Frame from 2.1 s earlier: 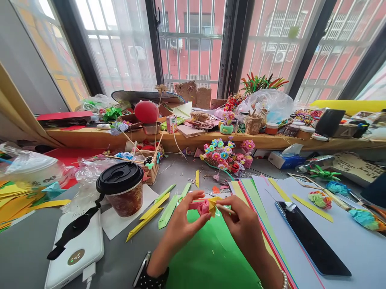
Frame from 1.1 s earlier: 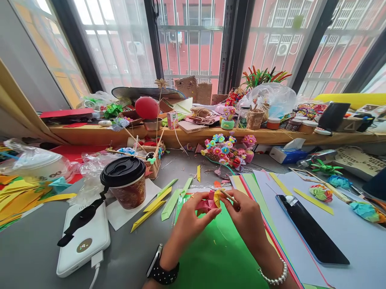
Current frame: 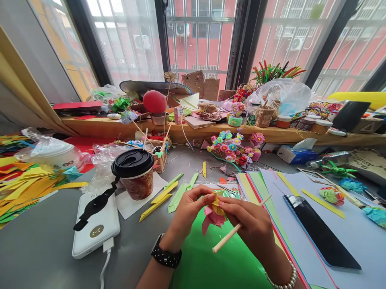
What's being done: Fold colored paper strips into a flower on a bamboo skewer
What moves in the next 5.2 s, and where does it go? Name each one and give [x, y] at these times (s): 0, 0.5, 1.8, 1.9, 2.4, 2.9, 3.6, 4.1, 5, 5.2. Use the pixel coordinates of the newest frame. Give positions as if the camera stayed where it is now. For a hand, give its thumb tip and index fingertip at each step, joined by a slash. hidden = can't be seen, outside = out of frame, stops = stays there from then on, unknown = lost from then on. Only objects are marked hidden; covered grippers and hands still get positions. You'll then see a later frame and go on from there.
pink, yellow and green paper flower: [215, 211] [215, 210] [213, 209] [213, 208] [215, 207] [217, 207] [219, 186] [225, 184] [222, 189] [222, 188]
bamboo skewer: [241, 224] [242, 223] [241, 217] [240, 218] [241, 213] [243, 214] [240, 195] [246, 196] [249, 204] [247, 200]
left hand: [217, 196]/[216, 200] [216, 194]/[215, 198] [212, 191]/[212, 191] [212, 191]/[212, 190] [214, 192]/[212, 191] [216, 196]/[213, 194] [211, 196]/[213, 197] [227, 203]/[220, 199] [224, 201]/[220, 186] [225, 200]/[221, 185]
right hand: [225, 211]/[217, 207] [225, 210]/[217, 209] [224, 208]/[217, 207] [223, 208]/[216, 206] [224, 203]/[220, 199] [227, 205]/[222, 205] [232, 196]/[230, 194] [234, 194]/[231, 196] stops

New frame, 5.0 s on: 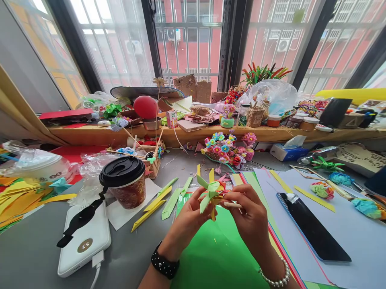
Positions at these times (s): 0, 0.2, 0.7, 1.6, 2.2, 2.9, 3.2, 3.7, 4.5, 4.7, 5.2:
bamboo skewer: [238, 206] [237, 202] [233, 204] [244, 206] [243, 208] [244, 212] [244, 206] [244, 205] [246, 217] [243, 217] [244, 213]
left hand: [214, 205]/[211, 190] [215, 204]/[212, 189] [216, 208]/[198, 174] [212, 203]/[206, 185] [217, 207]/[211, 189] [215, 211]/[206, 185] [210, 204]/[213, 202] [209, 204]/[211, 203] [208, 205]/[211, 206] [209, 205]/[212, 207] [209, 203]/[214, 202]
right hand: [226, 199]/[221, 200] [226, 197]/[221, 199] [223, 199]/[216, 199] [221, 198]/[215, 200] [216, 204]/[215, 204] [215, 203]/[214, 205] [215, 201]/[212, 204] [216, 201]/[212, 206] [212, 203]/[214, 209] [211, 204]/[213, 209] [214, 202]/[214, 207]

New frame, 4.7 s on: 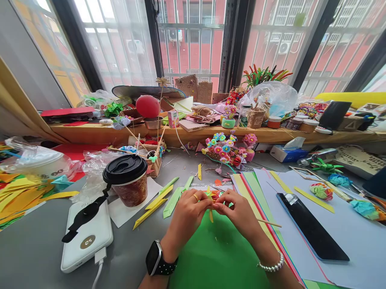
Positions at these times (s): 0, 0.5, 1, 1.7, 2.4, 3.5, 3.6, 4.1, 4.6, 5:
pink, yellow and green paper flower: [212, 197] [213, 197] [209, 198] [209, 197] [209, 197] [200, 193] [201, 194] [204, 200] [205, 200] [194, 195]
bamboo skewer: [244, 216] [246, 212] [239, 208] [239, 202] [241, 202] [238, 211] [237, 212] [235, 212] [237, 211] [238, 211]
left hand: [210, 204]/[214, 206] [211, 202]/[215, 201] [196, 185]/[203, 189] [207, 191]/[213, 192] [204, 193]/[212, 194] [196, 186]/[206, 186] [197, 187]/[207, 188] [202, 189]/[209, 194] [206, 191]/[211, 195] [189, 182]/[199, 182]
right hand: [213, 203]/[215, 208] [215, 201]/[216, 205] [215, 202]/[214, 206] [216, 201]/[214, 204] [216, 203]/[208, 200] [210, 210]/[212, 200] [211, 208]/[212, 201] [214, 206]/[211, 213] [216, 205]/[213, 212] [208, 210]/[211, 200]

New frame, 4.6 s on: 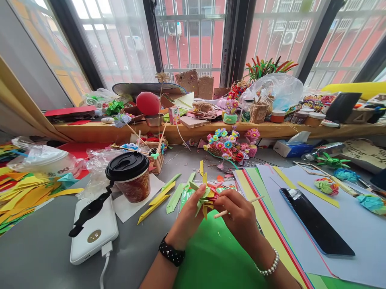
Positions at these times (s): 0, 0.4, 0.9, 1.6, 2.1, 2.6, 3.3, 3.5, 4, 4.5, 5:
pink, yellow and green paper flower: [207, 196] [196, 191] [199, 187] [205, 180] [206, 185] [214, 195] stops
bamboo skewer: [239, 206] [240, 206] [244, 205] [246, 204] [249, 204] [243, 203] [244, 203] [244, 205] [242, 206] [242, 207] [244, 204]
left hand: [208, 187]/[213, 191] [190, 178]/[200, 178] [191, 178]/[204, 179] [193, 178]/[198, 171] [199, 186]/[199, 185] [212, 195]/[216, 189] [214, 197]/[214, 195] [213, 197]/[214, 195] stops
right hand: [218, 200]/[215, 207] [210, 205]/[213, 196] [219, 197]/[213, 194] [223, 193]/[218, 193] [226, 190]/[221, 185] [221, 198]/[216, 183] [221, 196]/[221, 199] [222, 196]/[221, 200] [221, 198]/[219, 200] [221, 199]/[217, 199] [221, 197]/[215, 193]

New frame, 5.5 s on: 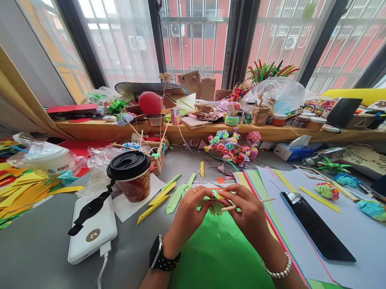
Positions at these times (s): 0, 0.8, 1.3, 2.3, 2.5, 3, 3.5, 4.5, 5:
pink, yellow and green paper flower: [216, 201] [219, 209] [220, 210] [219, 222] [221, 222] [219, 220] [216, 217] [215, 200] [216, 199]
bamboo skewer: [248, 204] [247, 205] [248, 205] [239, 214] [241, 213] [240, 210] [239, 210] [251, 203] [251, 204]
left hand: [211, 200]/[215, 201] [215, 202]/[215, 202] [214, 203]/[215, 203] [219, 213]/[218, 210] [219, 211]/[217, 209] [217, 208]/[215, 207] [216, 206]/[214, 206] [225, 213]/[214, 185] [226, 210]/[216, 185]
right hand: [223, 198]/[217, 193] [222, 199]/[221, 197] [223, 202]/[222, 198] [223, 213]/[226, 214] [225, 211]/[226, 213] [227, 211]/[225, 211] [225, 212]/[218, 209] [231, 199]/[221, 192] [231, 198]/[220, 190]

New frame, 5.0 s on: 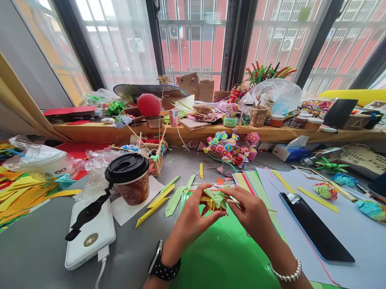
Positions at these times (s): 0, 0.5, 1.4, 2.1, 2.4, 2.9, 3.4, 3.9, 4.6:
pink, yellow and green paper flower: [215, 201] [214, 199] [207, 215] [211, 217] [211, 213] [213, 208] [218, 197] [220, 192] [209, 198]
bamboo skewer: [250, 206] [252, 207] [243, 212] [243, 216] [242, 214] [244, 212] [243, 204] [244, 201] [247, 208]
left hand: [225, 212]/[215, 186] [223, 211]/[214, 185] [213, 197]/[210, 202] [214, 199]/[215, 201] [214, 199]/[210, 200] [212, 196]/[209, 196] [213, 202]/[213, 204] [218, 207]/[212, 200] [223, 212]/[218, 194]
right hand: [230, 200]/[219, 191] [229, 200]/[221, 195] [221, 210]/[211, 207] [224, 207]/[216, 207] [224, 205]/[217, 207] [227, 204]/[217, 198] [227, 197]/[229, 202] [233, 195]/[229, 198] [226, 204]/[219, 207]

